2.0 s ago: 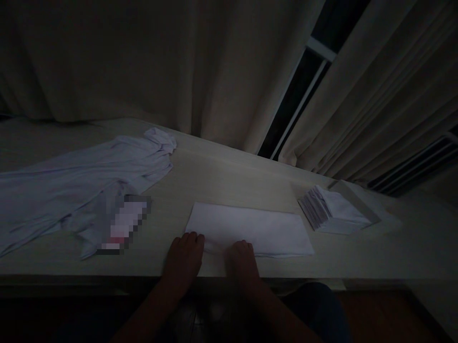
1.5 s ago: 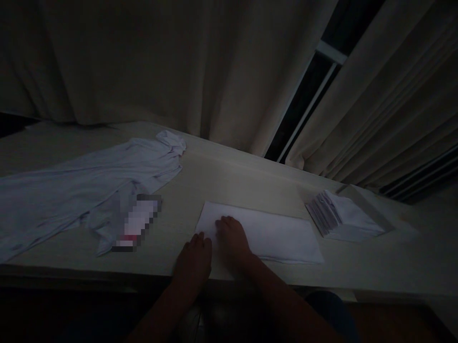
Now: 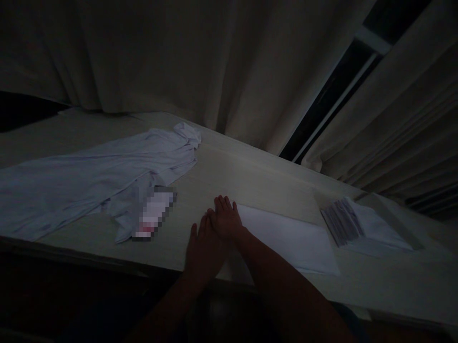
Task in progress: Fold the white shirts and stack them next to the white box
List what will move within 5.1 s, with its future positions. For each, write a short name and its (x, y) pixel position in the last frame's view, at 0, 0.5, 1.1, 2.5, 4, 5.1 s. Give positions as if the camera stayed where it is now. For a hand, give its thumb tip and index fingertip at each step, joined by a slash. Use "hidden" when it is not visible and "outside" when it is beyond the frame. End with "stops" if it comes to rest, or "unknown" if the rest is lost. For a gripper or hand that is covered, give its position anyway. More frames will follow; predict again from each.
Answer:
folded white shirt: (273, 240) (273, 240) (273, 240) (293, 233) (302, 238) (301, 242)
left hand: (226, 239)/(219, 217) (225, 250)/(214, 227) (210, 258)/(213, 239) (306, 246)/(304, 231) (323, 225)/(322, 227) (326, 227)/(322, 226)
right hand: (210, 211)/(216, 199) (214, 218)/(215, 204) (309, 256)/(311, 239) (332, 245)/(333, 240) (329, 238)/(327, 232) (330, 237)/(326, 232)

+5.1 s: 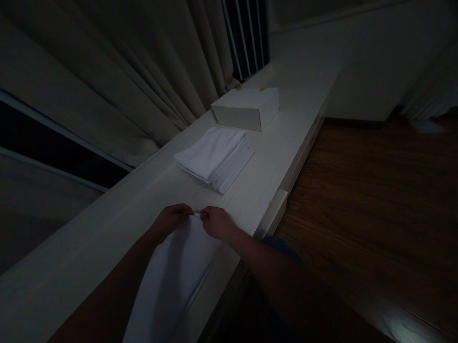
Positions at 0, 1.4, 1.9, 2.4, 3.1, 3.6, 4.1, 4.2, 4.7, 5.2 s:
folded white shirt: (168, 288) (157, 284) (136, 323) (138, 329) (153, 311) (163, 298) (163, 303) (160, 305) (140, 331) outside
left hand: (189, 216)/(192, 214) (200, 209)/(194, 201) (205, 230)/(198, 216) (148, 289)/(137, 271) outside (144, 325)/(133, 299) (163, 302)/(150, 282) (158, 306)/(149, 285) (158, 303)/(158, 286) (148, 298)/(146, 283)
right hand: (201, 218)/(200, 213) (209, 233)/(217, 224) (216, 229)/(220, 225) (216, 222)/(220, 220) (210, 226)/(218, 217) (216, 220)/(223, 207) unknown

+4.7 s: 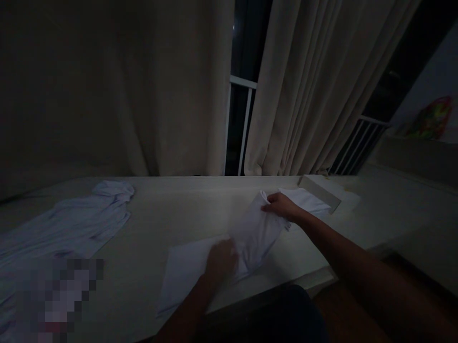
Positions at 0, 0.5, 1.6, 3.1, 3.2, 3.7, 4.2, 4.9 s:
folded white shirt: (233, 252) (227, 259) (195, 279) (209, 270) stops
right hand: (263, 209)/(265, 210) (242, 210)/(246, 210) (180, 247)/(193, 248) (252, 274)/(242, 253) (254, 275)/(243, 253) (255, 275)/(246, 252) (215, 264)/(223, 241) (228, 239)/(229, 228)

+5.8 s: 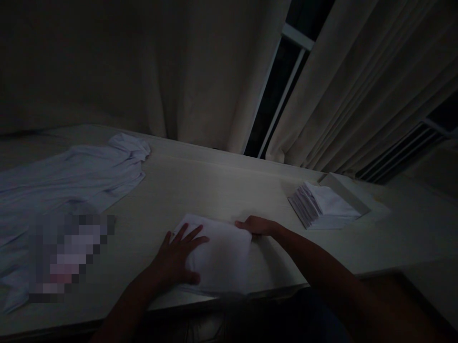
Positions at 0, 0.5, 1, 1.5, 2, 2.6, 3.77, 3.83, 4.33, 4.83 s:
folded white shirt: (216, 254) (217, 254) (218, 251) (216, 252) (215, 254) (219, 255) (222, 260) (224, 258) (230, 214) (232, 236)
left hand: (193, 279)/(207, 241) (196, 277)/(208, 239) (201, 274)/(207, 237) (206, 271)/(206, 235) (210, 246)/(203, 222) (212, 250)/(199, 226) (199, 231)/(195, 239) (200, 231)/(198, 237) (198, 221)/(195, 207) (201, 253)/(204, 241)
right hand: (238, 224)/(250, 237) (247, 242)/(245, 250) unknown

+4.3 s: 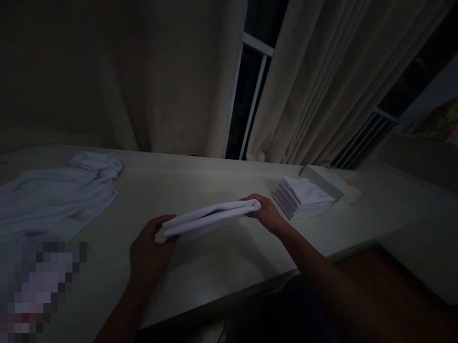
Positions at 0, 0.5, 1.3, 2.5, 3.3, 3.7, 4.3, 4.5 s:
folded white shirt: (210, 219) (217, 240) (220, 240) (237, 237) (226, 241) (226, 243) (233, 242) (231, 240)
left hand: (178, 231)/(174, 218) (186, 262)/(188, 250) (211, 281)/(209, 273) (231, 233)/(225, 220) (231, 250)/(220, 227) (224, 256)/(214, 232) stops
right hand: (246, 215)/(243, 207) (262, 253)/(257, 237) (257, 247)/(259, 234) (258, 254)/(251, 241) (230, 228)/(238, 215) (236, 228)/(239, 215) (260, 254)/(262, 238) (260, 249)/(261, 240)

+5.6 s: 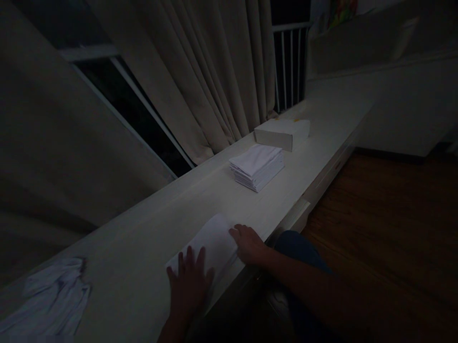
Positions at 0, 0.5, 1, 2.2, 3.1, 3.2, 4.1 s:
folded white shirt: (209, 253) (203, 253) (200, 259) (210, 252) (208, 262) (207, 259) (203, 258)
left hand: (211, 267)/(202, 248) (229, 229)/(225, 216) (225, 231)/(222, 216) unknown
right hand: (239, 246)/(229, 232) (236, 245)/(233, 243) (205, 229)/(208, 217) (180, 269)/(184, 262) (213, 240)/(218, 220) (213, 240)/(219, 220) (211, 253)/(213, 232)

